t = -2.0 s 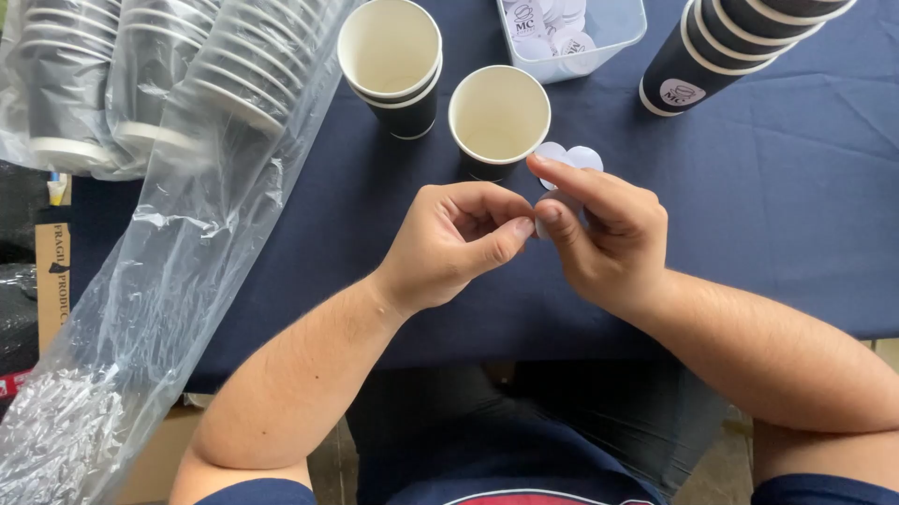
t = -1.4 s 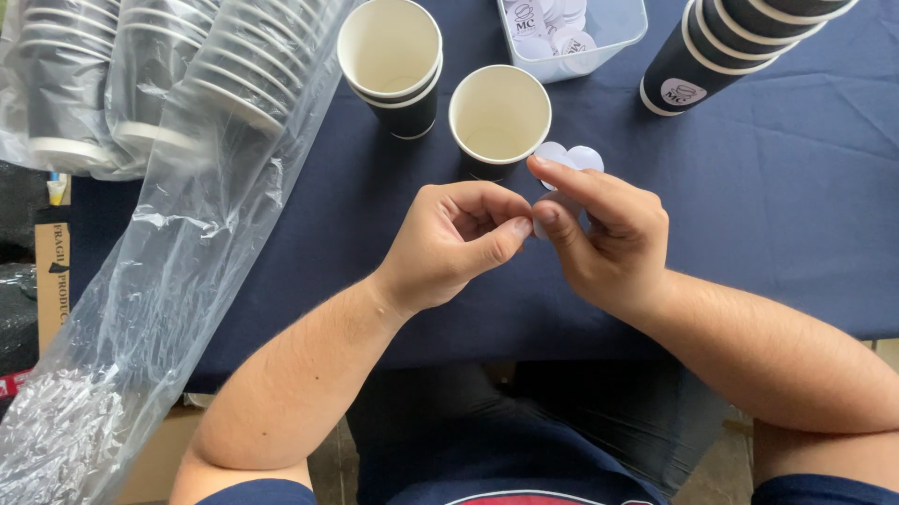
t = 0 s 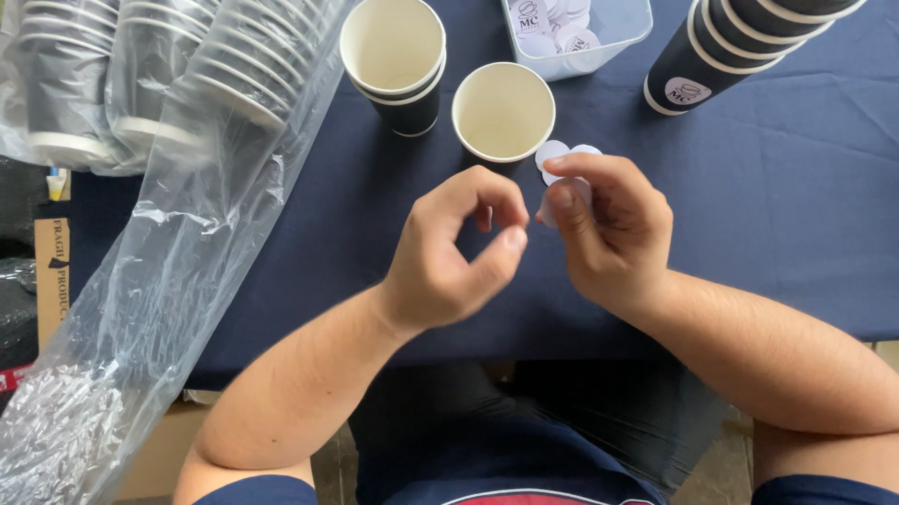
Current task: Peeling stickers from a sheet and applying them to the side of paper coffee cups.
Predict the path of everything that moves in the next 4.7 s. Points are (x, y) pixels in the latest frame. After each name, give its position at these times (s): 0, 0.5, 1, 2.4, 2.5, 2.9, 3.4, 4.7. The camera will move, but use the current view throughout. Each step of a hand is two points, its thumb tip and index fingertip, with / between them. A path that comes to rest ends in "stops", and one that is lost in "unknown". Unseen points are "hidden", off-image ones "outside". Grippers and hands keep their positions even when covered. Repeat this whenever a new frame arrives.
right hand: (557, 185)/(544, 161) (567, 180)/(563, 162) (565, 180)/(555, 162) (546, 196)/(551, 170) (541, 196)/(546, 166) (544, 192)/(544, 157) (545, 197)/(542, 160) (541, 204)/(541, 168)

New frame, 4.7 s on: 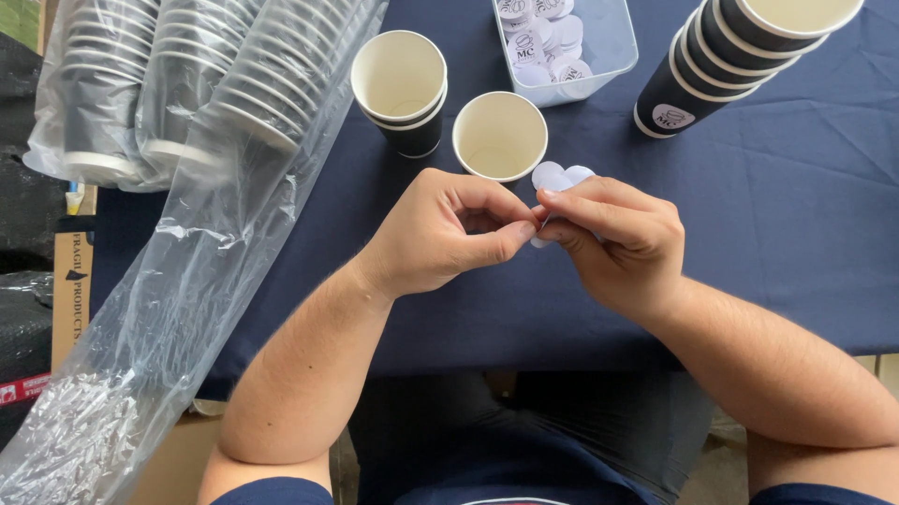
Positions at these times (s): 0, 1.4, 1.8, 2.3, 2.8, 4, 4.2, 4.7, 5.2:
left hand: (532, 238)/(538, 226) (535, 233)/(544, 229) (538, 235)/(547, 231) (537, 233)/(548, 229) (534, 243)/(542, 231) (541, 215)/(537, 223) stops
right hand: (534, 224)/(533, 191) (538, 236)/(536, 199) (538, 235)/(536, 198) (540, 233)/(536, 198) (537, 229)/(534, 195) (554, 235)/(576, 226) (551, 239)/(578, 233) (553, 242)/(573, 240) (550, 241)/(572, 239)

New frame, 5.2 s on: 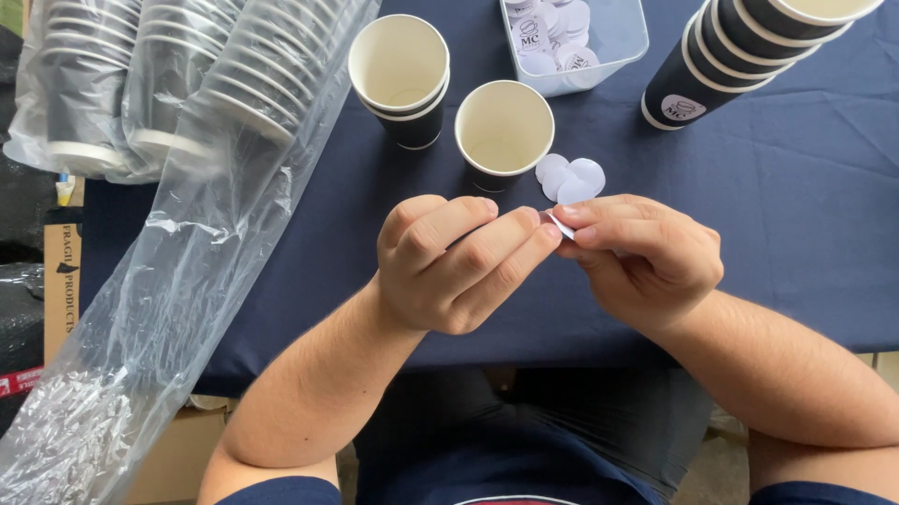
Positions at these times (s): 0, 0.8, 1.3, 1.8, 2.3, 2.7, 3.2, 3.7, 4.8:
left hand: (545, 219)/(553, 225) (545, 221)/(553, 224) (546, 220)/(551, 226) (544, 222)/(552, 225) (547, 219)/(551, 225) (544, 219)/(550, 229) (547, 221)/(552, 230) (543, 214)/(552, 223) (554, 212)/(536, 202)
right hand: (554, 240)/(578, 238) (564, 243)/(581, 236) (566, 244)/(582, 237) (564, 241)/(581, 237) (561, 239)/(579, 241) (561, 241)/(578, 240) (560, 241)/(580, 233) (558, 239)/(579, 229) (565, 226)/(576, 220)

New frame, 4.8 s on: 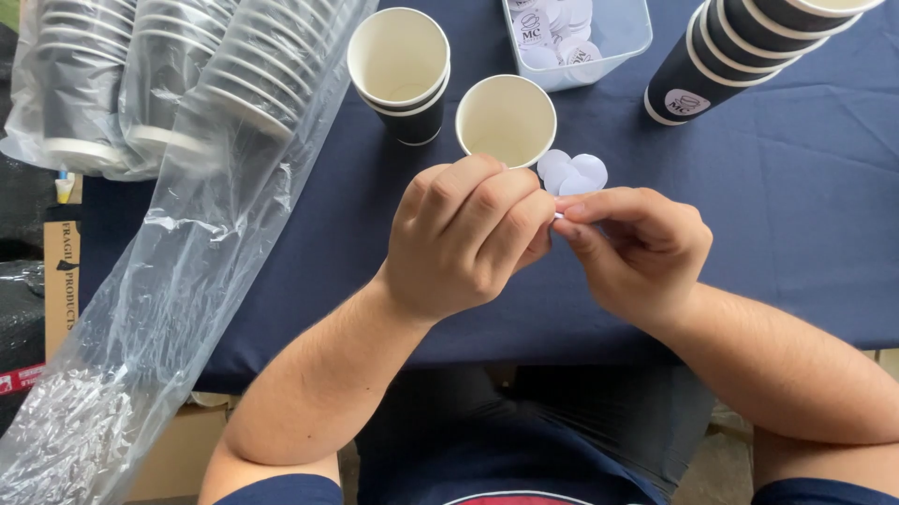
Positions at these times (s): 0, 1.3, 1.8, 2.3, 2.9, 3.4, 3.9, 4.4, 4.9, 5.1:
black paper cup: (506, 123) (506, 123) (506, 123) (506, 123) (506, 123) (506, 123) (513, 130) (527, 194) stops
round white logo sticker: (558, 216) (560, 253) (562, 255) (577, 234) (701, 111) (619, 127) (583, 178) (567, 204) (559, 210) (564, 212)
round white sticker backing: hidden (554, 259) (556, 260) (565, 248) (576, 206) (600, 199) stops
left hand: (557, 207)/(539, 197) (562, 223)/(550, 225) (561, 218)/(551, 222) (565, 229)/(578, 209) (554, 214)/(550, 225) (572, 234)/(567, 217) (521, 182)/(467, 79) (521, 173)/(535, 119) (501, 138)/(544, 120) (487, 125)/(553, 97)
right hand: (567, 221)/(579, 215) (560, 237)/(574, 221) (563, 235)/(572, 229) (576, 218)/(587, 213) (718, 103)/(733, 104) (637, 138)/(654, 114) (606, 151)/(589, 159) (579, 187)/(568, 166) (571, 194)/(574, 186) (566, 186)/(569, 180)

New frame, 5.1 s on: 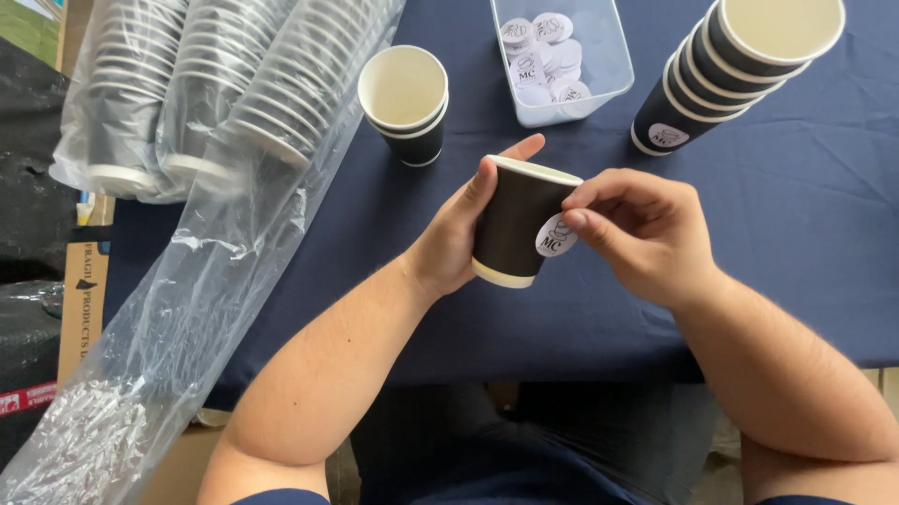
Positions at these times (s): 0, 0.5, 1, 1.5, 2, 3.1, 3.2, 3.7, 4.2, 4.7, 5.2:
black paper cup: (521, 222) (527, 220) (526, 215) (527, 215) (523, 223) (532, 219) (533, 218) (518, 203) (523, 203) (760, 118) (850, 14)
round white logo sticker: (558, 234) (545, 240) (536, 238) (534, 238) (529, 254) (533, 260) (535, 262) (527, 243) (521, 246) (641, 150) (795, 28)
left hand: (487, 157)/(545, 133) (486, 160)/(534, 131) (483, 157)/(520, 121) (481, 157)/(524, 121) (478, 171)/(535, 133) (544, 287)/(548, 132) (544, 285)/(547, 127) (517, 257)/(516, 111) (464, 174)/(522, 113) (476, 190)/(464, 135) (462, 133)/(329, 75)
right hand: (559, 210)/(561, 205) (557, 225)/(557, 220) (549, 223)/(552, 220) (543, 221)/(544, 220) (531, 247)/(573, 179) (544, 263)/(571, 126) (544, 264)/(567, 124) (541, 272)/(569, 127) (542, 262)/(569, 120) (681, 173)/(876, 139) (806, 55)/outside

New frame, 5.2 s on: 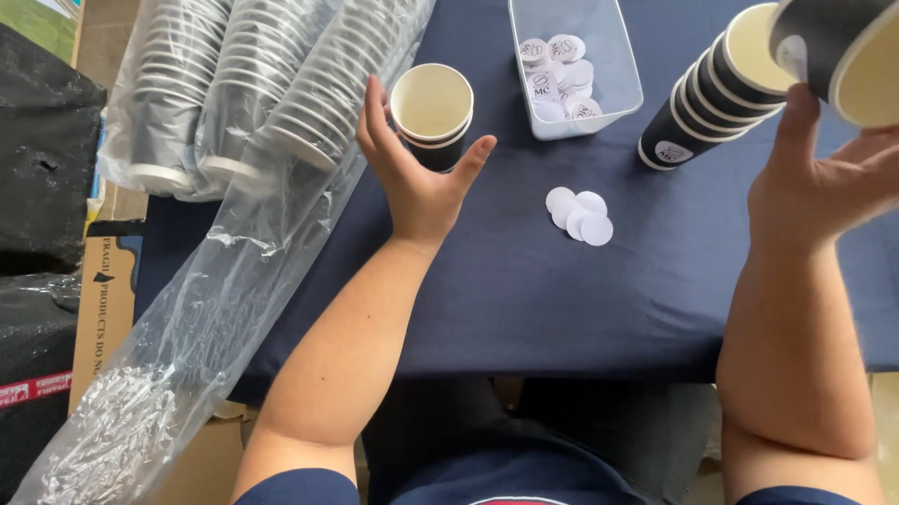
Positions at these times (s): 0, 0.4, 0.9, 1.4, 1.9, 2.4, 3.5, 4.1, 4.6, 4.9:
black paper cup: (840, 49) (794, 43) (781, 57) stops
black paper cup: (431, 104) (439, 109) (547, 212) (589, 174) (577, 195) (552, 202) (519, 165) (524, 181) (524, 170) (524, 170)
black paper cup: (435, 150) (436, 151) (522, 223) (481, 141) (438, 141) stops
round white logo sticker: hidden hidden hidden hidden hidden hidden hidden hidden (554, 185) (549, 220)
left hand: (488, 141)/(370, 85) (479, 135)/(394, 83) (565, 236)/(552, 169) (524, 179)/(481, 100) (504, 176)/(424, 112) (559, 242)/(543, 151) (536, 204)/(496, 122) (555, 224)/(505, 139) (513, 197)/(517, 180) (532, 215)/(537, 217)
right hand: (802, 81)/outside (775, 83)/(872, 41) (530, 267)/(578, 151) (595, 224)/(652, 119) (566, 240)/(630, 132) (569, 242)/(582, 153) (534, 106)/(548, 87) (541, 64)/(551, 64) (556, 185)/(555, 170) (554, 228)/(550, 193)

